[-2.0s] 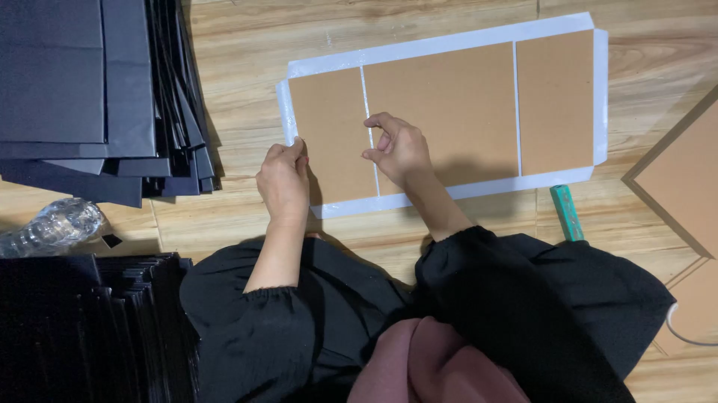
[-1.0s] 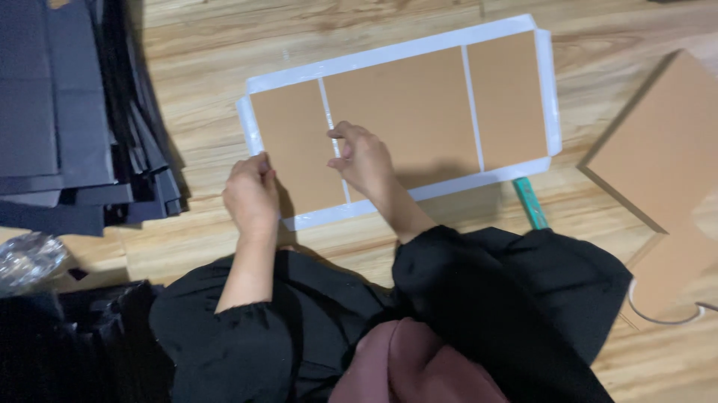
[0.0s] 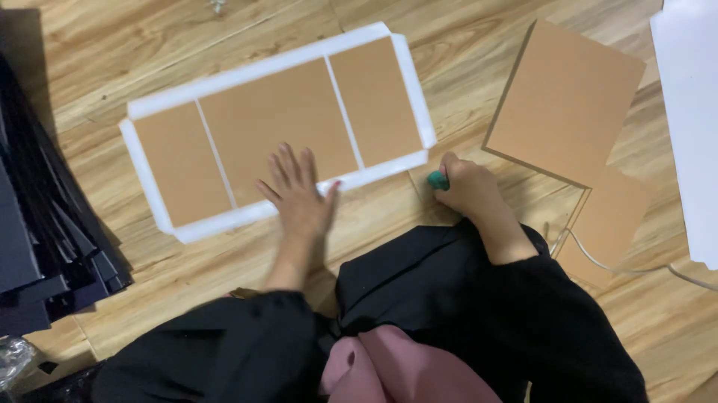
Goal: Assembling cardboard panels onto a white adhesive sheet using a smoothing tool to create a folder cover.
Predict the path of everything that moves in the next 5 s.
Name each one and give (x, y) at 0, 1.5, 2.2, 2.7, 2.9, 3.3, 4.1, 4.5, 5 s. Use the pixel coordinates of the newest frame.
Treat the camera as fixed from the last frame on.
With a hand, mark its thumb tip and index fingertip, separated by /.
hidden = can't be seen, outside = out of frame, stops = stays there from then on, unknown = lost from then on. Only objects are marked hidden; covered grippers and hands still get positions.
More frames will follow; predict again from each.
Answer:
cardboard folder cover with paper border: (280, 132) (256, 148) (243, 140) (234, 132) (240, 129) (242, 128) (234, 136) (231, 131) (231, 129)
green smoothing tool: (439, 181) (462, 172) (462, 172) (462, 172) (462, 172) (462, 172) (431, 153) (330, 176) (339, 184)
left hand: (338, 184)/(305, 151) (359, 187)/(347, 148) (306, 189)/(323, 174) (273, 159)/(299, 97) (259, 141)/(297, 81) (256, 126)/(259, 59) (287, 143)/(291, 113) (280, 138)/(289, 118) (282, 134)/(290, 120)
right hand: (434, 193)/(448, 176) (396, 174)/(400, 122) (363, 187)/(383, 148) (343, 219)/(359, 189) (344, 215)/(347, 155) (352, 214)/(335, 164) (420, 157)/(433, 144) (332, 179)/(334, 172) (340, 186)/(343, 176)

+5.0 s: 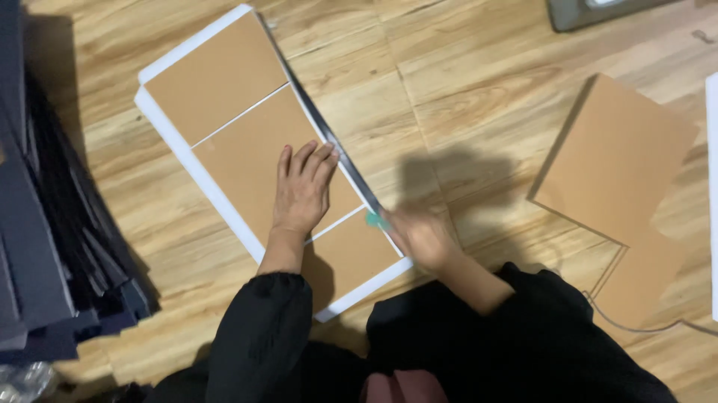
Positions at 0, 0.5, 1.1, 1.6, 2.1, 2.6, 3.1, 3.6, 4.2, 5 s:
cardboard folder cover with paper border: (277, 163) (274, 165) (272, 163) (277, 164) (274, 163) (279, 165) (283, 167) (282, 177) (281, 172) (281, 171)
green smoothing tool: (378, 221) (307, 93) (288, 52) (257, 47) (290, 93) (335, 162) (395, 259) (406, 223) (422, 172) (422, 172)
left hand: (329, 172)/(337, 157) (329, 174)/(336, 159) (319, 176)/(332, 154) (320, 177)/(333, 153) (329, 174)/(333, 158) (319, 165)/(320, 156) (326, 168)/(331, 145) (269, 132)/(207, 115) (268, 129)/(208, 107) (265, 130)/(213, 108)
right hand: (385, 230)/(386, 217) (308, 108)/(312, 89) (288, 61)/(293, 51) (260, 59)/(262, 47) (293, 105)/(289, 90) (340, 168)/(340, 158) (393, 261)/(394, 252) (389, 156)/(406, 126) (294, 177)/(296, 132) (358, 139)/(380, 102)

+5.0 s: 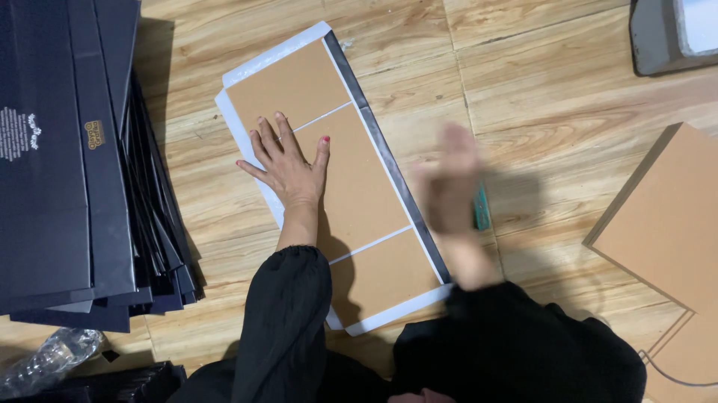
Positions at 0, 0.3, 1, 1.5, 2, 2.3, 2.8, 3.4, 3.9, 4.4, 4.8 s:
cardboard folder cover with paper border: (334, 181) (332, 183) (334, 183) (332, 181) (332, 177) (342, 192) (392, 228) (353, 203) (342, 199) (333, 204) (324, 205)
green smoothing tool: (481, 206) (477, 189) (338, 48) (343, 35) (435, 276) (513, 256) (536, 258) (561, 260) (561, 260) (542, 239) (434, 228)
left hand: (325, 141)/(281, 116) (326, 141)/(282, 113) (327, 139)/(282, 112) (327, 139)/(281, 111) (331, 138)/(284, 113) (406, 224)/(444, 194) (422, 282)/(424, 241) (302, 174)/(221, 134) (388, 188)/(417, 181) (396, 236)/(393, 190) (370, 218)/(383, 198)
right hand: (417, 160)/(445, 127) (464, 192)/(503, 165) (346, 58)/(338, 40) (348, 49)/(347, 32) (438, 278)/(440, 277) (507, 263)/(520, 254) (546, 251)/(558, 232) (431, 282)/(447, 248) (441, 280)/(428, 253) (530, 250)/(553, 233) (434, 238)/(440, 224)

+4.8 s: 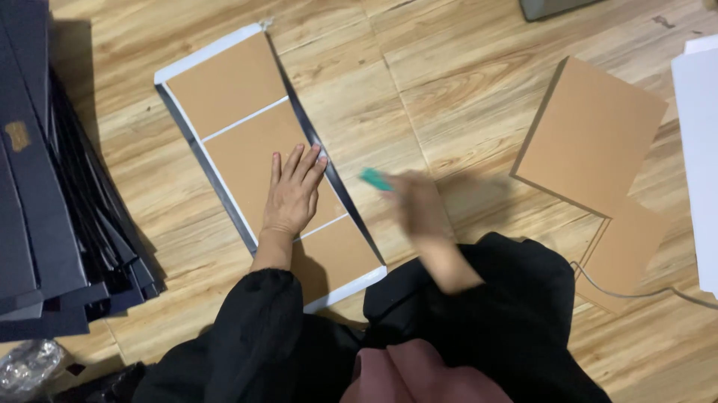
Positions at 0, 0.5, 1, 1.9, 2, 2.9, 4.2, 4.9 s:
green smoothing tool: (378, 181) (356, 211) (338, 192) (281, 104) (279, 97) (274, 29) (332, 205) (377, 269)
left hand: (317, 182)/(326, 161) (313, 181)/(324, 160) (311, 182)/(320, 160) (309, 181)/(317, 164) (309, 184)/(318, 160) (308, 185)/(319, 159) (299, 182)/(296, 141) (287, 199)/(264, 163)
right hand: (380, 191)/(384, 178) (368, 217)/(373, 204) (346, 205)/(353, 188) (290, 113)/(286, 100) (282, 107)/(283, 96) (279, 44)/(280, 31) (334, 214)/(337, 204) (393, 272)/(381, 261)

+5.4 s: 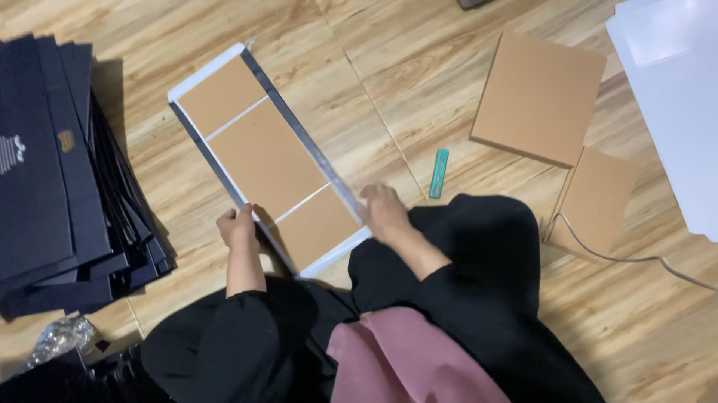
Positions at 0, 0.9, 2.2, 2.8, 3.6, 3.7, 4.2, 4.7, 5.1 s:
cardboard folder cover with paper border: (269, 162) (274, 175) (263, 172) (259, 177) (259, 183) (260, 184) (260, 176) (266, 182) (278, 187)
green smoothing tool: (439, 172) (439, 172) (439, 172) (397, 130) (383, 179) (386, 186) (345, 101) (386, 192) (419, 177)
left hand: (247, 206)/(232, 211) (257, 162)/(255, 135) (364, 145)/(351, 110) (367, 161)/(348, 112) (355, 175)/(346, 116) (354, 175)/(347, 116) (354, 172)/(330, 102) (355, 163)/(355, 109) (375, 165)/(386, 161)
right hand: (356, 206)/(363, 196) (375, 178)/(390, 154) (368, 188)/(367, 156) (384, 133)/(397, 111) (387, 184)/(384, 175) (390, 192)/(387, 181) (353, 113)/(350, 100) (397, 196)/(395, 186) (439, 143)/(462, 132)

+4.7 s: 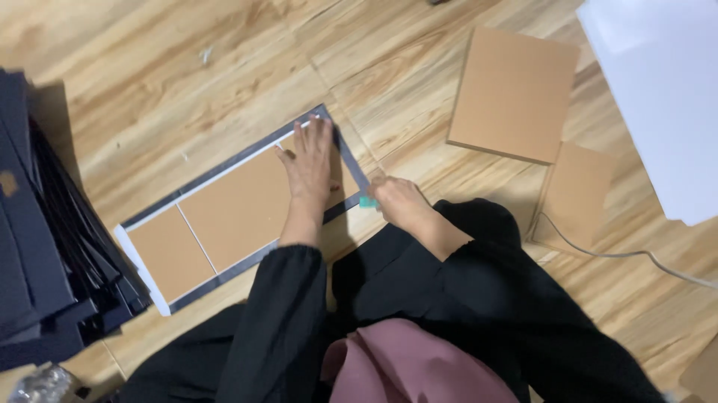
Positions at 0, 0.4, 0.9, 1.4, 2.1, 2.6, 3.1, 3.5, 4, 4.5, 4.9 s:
cardboard folder cover with paper border: (241, 208) (254, 211) (215, 159) (221, 197) (259, 210) (259, 212) (257, 214) (254, 211) (254, 212) stops
green smoothing tool: (369, 203) (401, 185) (444, 161) (444, 161) (444, 161) (444, 161) (428, 145) (345, 122) (371, 192) (375, 171) (345, 126)
left hand: (334, 178)/(328, 123) (355, 177)/(366, 172) (183, 136)/(165, 123) unknown
right hand: (380, 209)/(377, 199) (418, 154)/(441, 141) (455, 121)/(403, 140) (390, 176)/(386, 152) (362, 181)/(362, 143) (362, 197)/(351, 173) (425, 161)/(434, 141) (358, 138)/(353, 125) (381, 206)/(378, 189) (381, 182)/(377, 164) (357, 138)/(346, 124)

